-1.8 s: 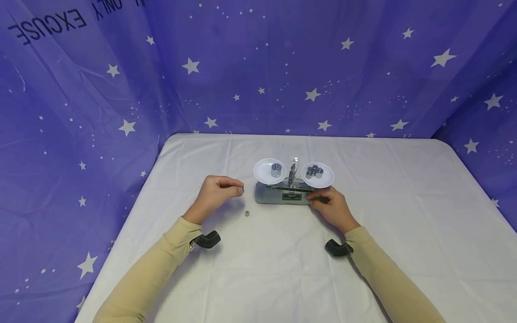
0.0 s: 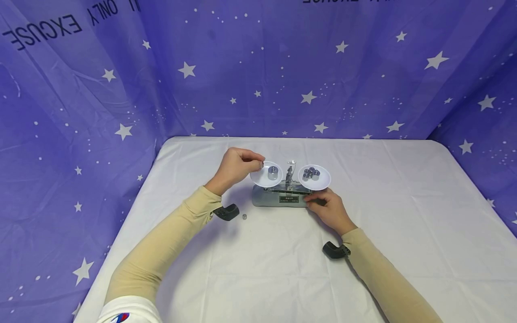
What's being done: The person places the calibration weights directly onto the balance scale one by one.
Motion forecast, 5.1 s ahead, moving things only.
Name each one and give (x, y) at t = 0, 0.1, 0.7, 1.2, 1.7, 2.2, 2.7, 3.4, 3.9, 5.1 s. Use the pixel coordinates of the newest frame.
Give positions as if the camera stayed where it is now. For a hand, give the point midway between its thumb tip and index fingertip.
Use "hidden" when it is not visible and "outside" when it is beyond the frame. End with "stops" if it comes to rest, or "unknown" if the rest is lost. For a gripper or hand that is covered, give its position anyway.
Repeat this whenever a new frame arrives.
left hand: (260, 162) (261, 163) (263, 166) (264, 167) (264, 167) (260, 164) (238, 172) (238, 201) (239, 208) (244, 215)

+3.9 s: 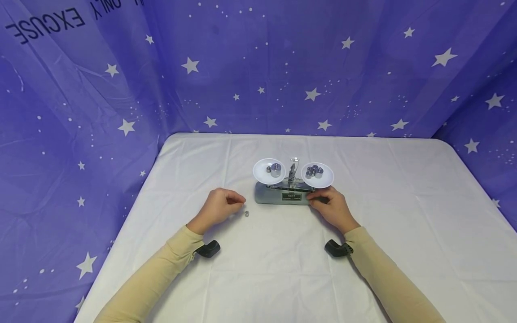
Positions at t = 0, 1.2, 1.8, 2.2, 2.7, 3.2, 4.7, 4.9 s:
small silver calibration weight: (246, 214) (248, 214) (249, 212) (247, 209) (244, 200) (240, 186) (268, 171) (268, 171)
left hand: (241, 205) (247, 213) (248, 213) (245, 208) (241, 200) (238, 185) (266, 167) (266, 168)

